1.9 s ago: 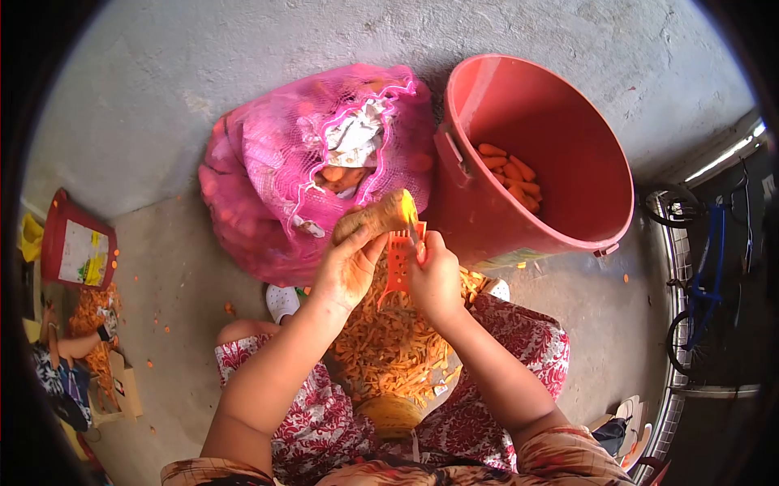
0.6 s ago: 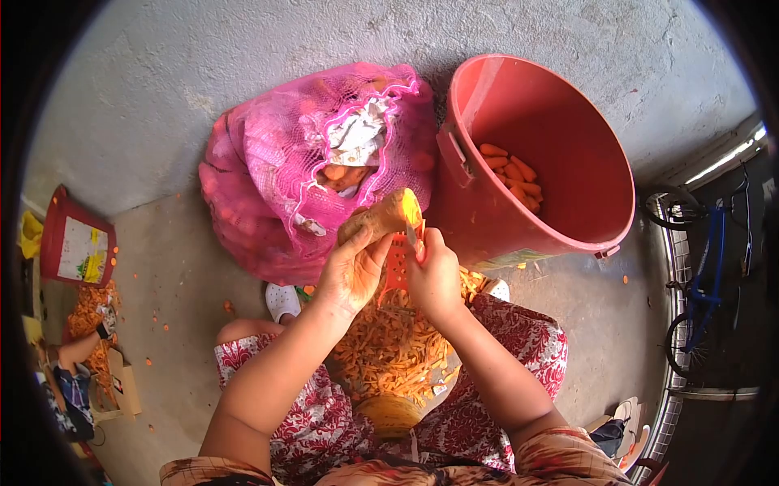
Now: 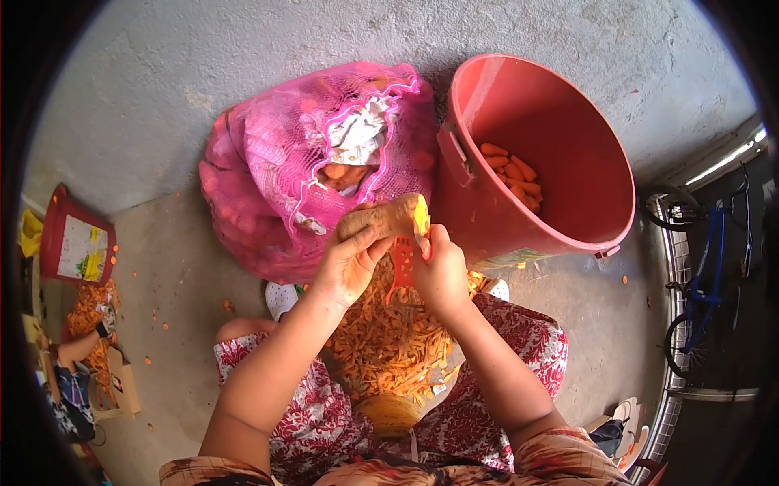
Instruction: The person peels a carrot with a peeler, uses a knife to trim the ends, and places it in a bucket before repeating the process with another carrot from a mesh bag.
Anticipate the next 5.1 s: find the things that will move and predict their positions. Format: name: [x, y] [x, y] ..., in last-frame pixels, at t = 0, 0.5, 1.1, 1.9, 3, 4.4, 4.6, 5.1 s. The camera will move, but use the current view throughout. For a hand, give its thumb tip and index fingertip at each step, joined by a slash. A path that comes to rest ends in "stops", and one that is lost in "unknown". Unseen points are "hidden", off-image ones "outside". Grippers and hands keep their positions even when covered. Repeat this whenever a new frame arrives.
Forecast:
thick carrot: [383, 220] [388, 223] [387, 226] [388, 225] [358, 251] [383, 270] [378, 263] [387, 276]
orange plastic peeler: [403, 264] [402, 266] [403, 269] [401, 265] [432, 232] [411, 215] [399, 222] [478, 171]
red-handled knife: [421, 239] [426, 241] [427, 240] [424, 239] [460, 219] [458, 184] [446, 192] [519, 162]
left hand: [370, 228]/[371, 206] [371, 231]/[375, 216] [377, 234]/[377, 213] [370, 232]/[372, 214] [340, 215]/[368, 226] [372, 228]/[404, 237] [372, 224]/[400, 225] [377, 239]/[410, 249]
right hand: [409, 245]/[427, 241] [414, 243]/[425, 243] [417, 243]/[415, 241] [418, 243]/[416, 236] [436, 211]/[439, 219] [418, 182]/[417, 176] [404, 193]/[404, 186] [500, 149]/[496, 153]

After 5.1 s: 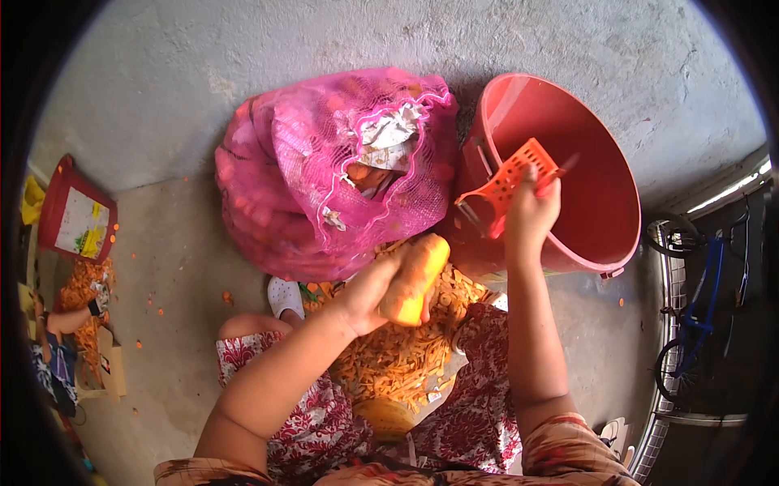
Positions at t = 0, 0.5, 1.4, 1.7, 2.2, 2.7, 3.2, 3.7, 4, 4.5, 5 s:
thick carrot: [415, 279] [407, 281] [406, 262] [398, 266] [404, 263] [410, 277] [399, 271] [397, 269] [397, 269] [398, 262] [405, 274]
orange plastic peeler: [506, 186] [456, 211] [471, 204] [424, 231] [475, 193] [509, 182] [421, 234] [421, 235] [422, 232] [440, 212] [507, 182]
red-handled knife: [545, 181] [499, 211] [523, 201] [475, 217] [523, 190] [551, 180] [469, 218] [469, 220] [469, 212] [490, 203] [553, 185]
left hand: [409, 242]/[439, 255] [409, 246]/[435, 258] [397, 229]/[430, 240] [395, 226]/[425, 235] [393, 233]/[422, 243] [405, 241]/[431, 251] [397, 231]/[424, 235] [395, 232]/[423, 238] [393, 228]/[421, 235] [392, 229]/[422, 237] [397, 237]/[425, 253]
right hand: [530, 168]/[525, 170] [472, 189]/[480, 192] [493, 178]/[492, 180] [440, 199]/[438, 193] [498, 171]/[492, 170] [537, 163]/[528, 167] [432, 207]/[432, 201] [435, 204]/[432, 200] [435, 201]/[427, 201] [456, 188]/[452, 183] [531, 164]/[524, 167]

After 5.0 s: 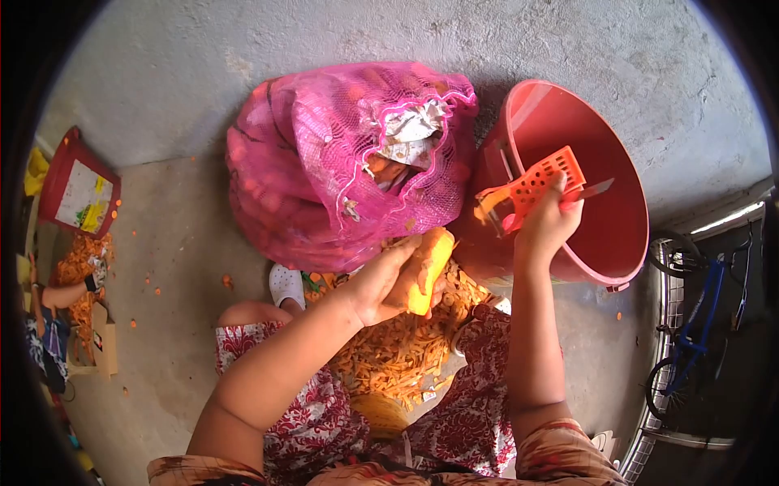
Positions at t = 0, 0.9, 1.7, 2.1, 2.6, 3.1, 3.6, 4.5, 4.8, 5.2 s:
thick carrot: [422, 272] [419, 258] [416, 275] [423, 274] [417, 268] [419, 257] [427, 276] [417, 250] [409, 249] [418, 263]
orange plastic peeler: [531, 188] [489, 207] [453, 221] [521, 193] [445, 232] [470, 210] [515, 189] [444, 223] [513, 208] [440, 230]
red-handled knife: [576, 196] [541, 208] [498, 219] [569, 196] [501, 227] [524, 204] [560, 185] [496, 203] [563, 199] [489, 212]
left hand: [417, 234]/[444, 253] [410, 225]/[440, 230] [419, 232]/[447, 245] [426, 236]/[450, 254] [418, 224]/[446, 224] [414, 226]/[445, 239] [419, 234]/[447, 256] [410, 213]/[443, 228] [399, 216]/[427, 228] [407, 217]/[438, 223]
right hand: [557, 173]/[549, 175] [514, 181]/[507, 176] [471, 199]/[480, 208] [553, 175]/[544, 174] [469, 205]/[467, 201] [493, 183]/[486, 182] [532, 168]/[526, 173] [464, 190]/[463, 186] [539, 179]/[531, 177] [458, 200]/[454, 192]

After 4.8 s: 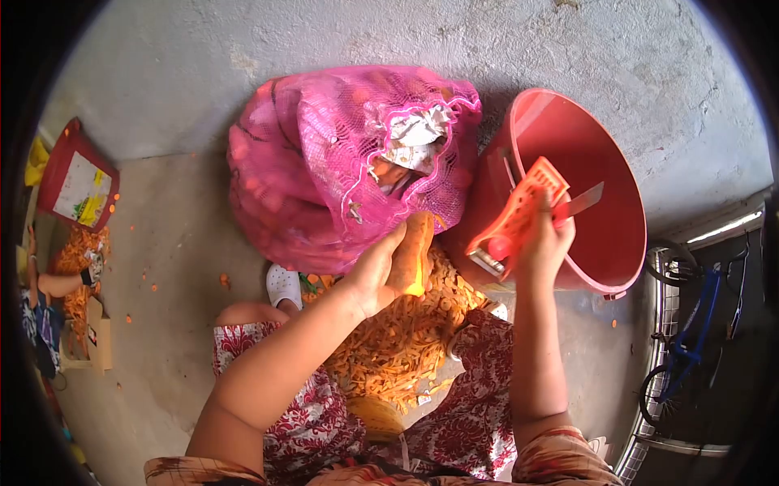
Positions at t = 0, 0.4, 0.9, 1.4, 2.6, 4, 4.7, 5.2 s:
thick carrot: [413, 254] [421, 268] [427, 272] [427, 278] [428, 276] [432, 282] [430, 281] [425, 280]
orange plastic peeler: [517, 216] [445, 236] [489, 209] [491, 210] [514, 199] [525, 195] [501, 199] [450, 229]
red-handled knife: [566, 209] [494, 220] [539, 202] [535, 212] [560, 202] [567, 201] [543, 192] [496, 219]
left hand: [404, 221]/[431, 233] [412, 221]/[442, 229] [422, 237]/[448, 255] [422, 235]/[449, 259] [423, 240]/[445, 259] [427, 247]/[451, 265] [422, 244]/[451, 258] [415, 232]/[442, 234]
right hand: [544, 189]/[536, 186] [464, 207]/[460, 199] [509, 182]/[503, 181] [511, 195]/[511, 195] [544, 180]/[535, 182] [553, 179]/[546, 182] [526, 179]/[521, 182] [474, 197]/[478, 196]

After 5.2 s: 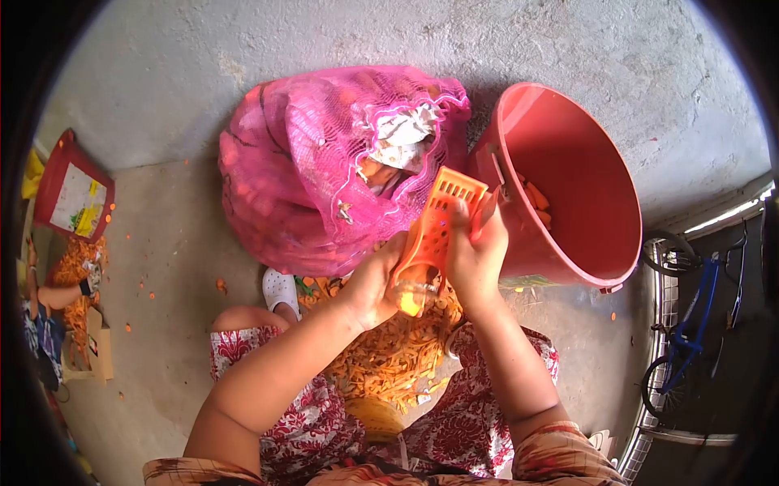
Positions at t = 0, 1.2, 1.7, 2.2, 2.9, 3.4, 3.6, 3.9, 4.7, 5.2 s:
thick carrot: [414, 279] [434, 281] [418, 278] [419, 283] [417, 281] [417, 258] [414, 250] [393, 221] [398, 242] [424, 287]
orange plastic peeler: [436, 227] [505, 193] [437, 230] [445, 224] [444, 226] [497, 205] [493, 212] [437, 271] [424, 287] [414, 249]
red-handled knife: [482, 216] [551, 191] [487, 216] [491, 218] [489, 225] [543, 199] [538, 200] [443, 243] [433, 253] [440, 245]
left hand: [402, 232]/[429, 233] [417, 250]/[446, 259] [409, 236]/[435, 240] [410, 246]/[435, 255] [407, 237]/[435, 250] [438, 265]/[429, 245] [431, 263]/[418, 234] [397, 232]/[387, 214] [392, 253]/[393, 227] [430, 302]/[433, 275]
right hand: [458, 194]/[463, 194] [531, 173]/[522, 173] [458, 201]/[459, 207] [461, 198]/[464, 204] [467, 201]/[474, 205] [524, 178]/[515, 177] [513, 182]/[505, 182] [435, 253]/[440, 247] [417, 261]/[420, 256] [411, 268]/[420, 257]

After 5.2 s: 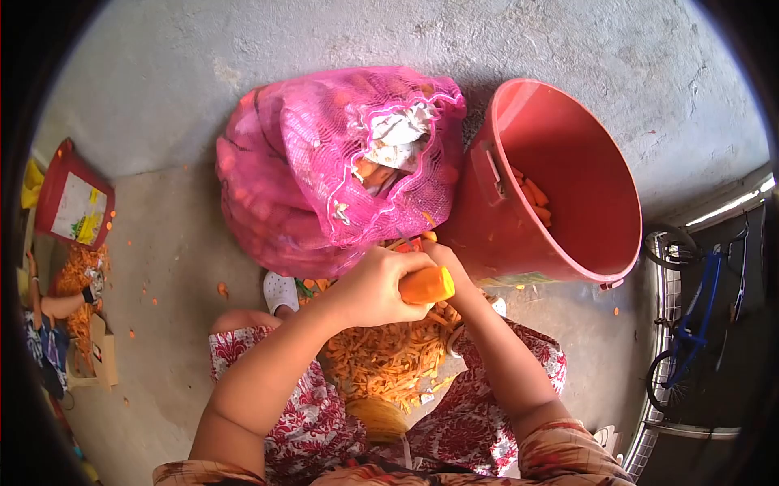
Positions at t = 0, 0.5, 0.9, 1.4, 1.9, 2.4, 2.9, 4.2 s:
thick carrot: [420, 287] [406, 249] [405, 237] [385, 228] [370, 251] [541, 198] hidden hidden
orange plastic peeler: [411, 249] [406, 298] [432, 273] [424, 268] [433, 320] [430, 381] [434, 376] [423, 373]
red-handled knife: [436, 244] [443, 236] [449, 230] [437, 246] [417, 296] [399, 367] [398, 357] [382, 351]
left hand: [426, 301]/[428, 275] [416, 266]/[414, 223] [403, 257]/[399, 218] [393, 254]/[392, 221] [376, 268]/[353, 257] [541, 186]/[533, 199] [386, 190]/[379, 183] [353, 188]/[346, 186]
right hand: [409, 267]/[417, 257] [399, 276]/[387, 256] [427, 233]/[421, 230] [432, 250]/[441, 246] [427, 304]/[429, 297] [417, 373]/[415, 369] [413, 364]/[414, 359] [403, 355]/[400, 350]

